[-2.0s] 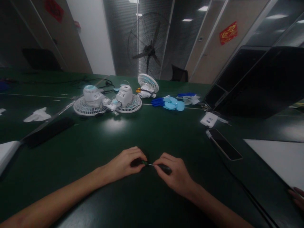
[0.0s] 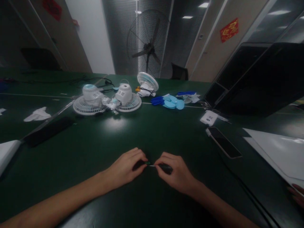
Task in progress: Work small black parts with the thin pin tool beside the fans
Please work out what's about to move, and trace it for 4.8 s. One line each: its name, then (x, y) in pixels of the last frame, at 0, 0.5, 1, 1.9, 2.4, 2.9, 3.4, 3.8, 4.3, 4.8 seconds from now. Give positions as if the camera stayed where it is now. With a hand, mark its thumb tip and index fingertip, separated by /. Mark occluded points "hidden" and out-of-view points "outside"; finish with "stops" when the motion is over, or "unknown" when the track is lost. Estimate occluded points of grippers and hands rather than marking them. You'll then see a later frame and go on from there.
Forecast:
thin pin tool with dark handle: (163, 167) (163, 165) (166, 160) (165, 162) (163, 164) (165, 160) stops
small black part: (140, 163) (140, 164) (132, 141) hidden hidden hidden hidden hidden hidden hidden
small black part: hidden hidden hidden hidden (144, 160) (141, 153) (102, 121) hidden hidden hidden
left hand: (144, 168)/(147, 165) (144, 167)/(146, 165) (130, 144)/(133, 142) (104, 122)/(104, 118) (146, 166)/(150, 159) (140, 154)/(145, 151) (107, 123)/(107, 117) (111, 119)/(110, 119) (98, 120)/(97, 118) (100, 121)/(100, 118)
right hand: (158, 167)/(155, 168) (158, 165)/(154, 166) (161, 159)/(158, 161) (160, 160)/(156, 162) (158, 163)/(155, 164) (158, 159)/(154, 158) stops

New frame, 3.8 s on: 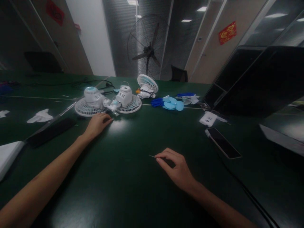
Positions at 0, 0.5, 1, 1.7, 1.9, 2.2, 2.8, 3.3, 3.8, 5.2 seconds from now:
small black part: hidden (101, 120) (102, 120) (142, 156) (142, 156) (142, 156) (126, 133) (102, 120) (102, 120) hidden
small green circuit board: hidden hidden hidden (148, 157) (148, 157) (148, 158) (136, 159) (136, 159) hidden hidden
left hand: (112, 120)/(112, 120) (100, 121)/(99, 119) (102, 122)/(101, 119) (149, 163)/(151, 160) (148, 162)/(150, 159) (149, 163)/(151, 159) (126, 136)/(128, 133) (125, 136)/(124, 133) (126, 136)/(125, 136) (99, 119)/(98, 115)

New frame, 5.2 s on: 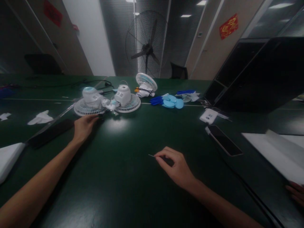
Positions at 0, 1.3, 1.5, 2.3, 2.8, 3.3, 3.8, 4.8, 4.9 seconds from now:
small black part: hidden hidden (100, 120) (121, 136) (141, 152) stops

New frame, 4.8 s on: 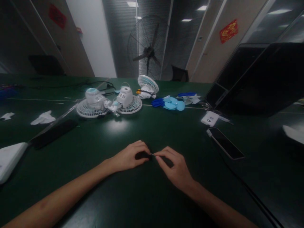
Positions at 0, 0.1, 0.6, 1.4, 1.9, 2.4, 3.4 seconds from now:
thin pin tool with dark handle: (163, 159) (164, 158) (165, 158) (164, 159) (164, 158) (164, 159) (162, 165)
small black part: (143, 155) (143, 154) (106, 123) (101, 123) hidden hidden hidden
small black part: hidden hidden hidden hidden hidden (102, 121) (139, 160)
left hand: (148, 160)/(151, 157) (146, 159)/(150, 157) (108, 126)/(109, 123) (99, 126)/(97, 125) (103, 123)/(101, 120) (103, 123)/(102, 120) (145, 165)/(148, 157)
right hand: (158, 158)/(154, 157) (159, 158)/(155, 157) (160, 157)/(156, 157) (160, 158)/(156, 158) (159, 158)/(156, 158) (159, 158)/(155, 158) (158, 165)/(154, 165)

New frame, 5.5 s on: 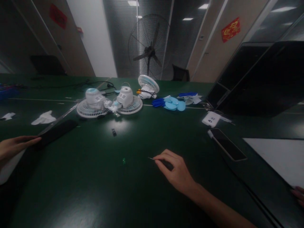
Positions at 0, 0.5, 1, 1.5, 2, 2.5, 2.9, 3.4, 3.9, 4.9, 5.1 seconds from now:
small black part: (114, 132) (114, 132) (114, 132) (114, 132) (114, 132) (114, 133) (104, 121) hidden hidden hidden hidden

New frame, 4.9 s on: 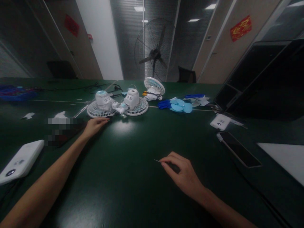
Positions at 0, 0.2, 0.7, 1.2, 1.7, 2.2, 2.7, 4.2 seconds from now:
small black part: (109, 120) (111, 122) (150, 162) (152, 165) (154, 161) (115, 123) hidden hidden
left hand: (109, 122)/(109, 120) (112, 124)/(113, 123) (153, 168)/(157, 164) (154, 170)/(159, 168) (154, 165)/(162, 158) (115, 125)/(116, 123) (108, 123)/(109, 120) (152, 164)/(158, 160)

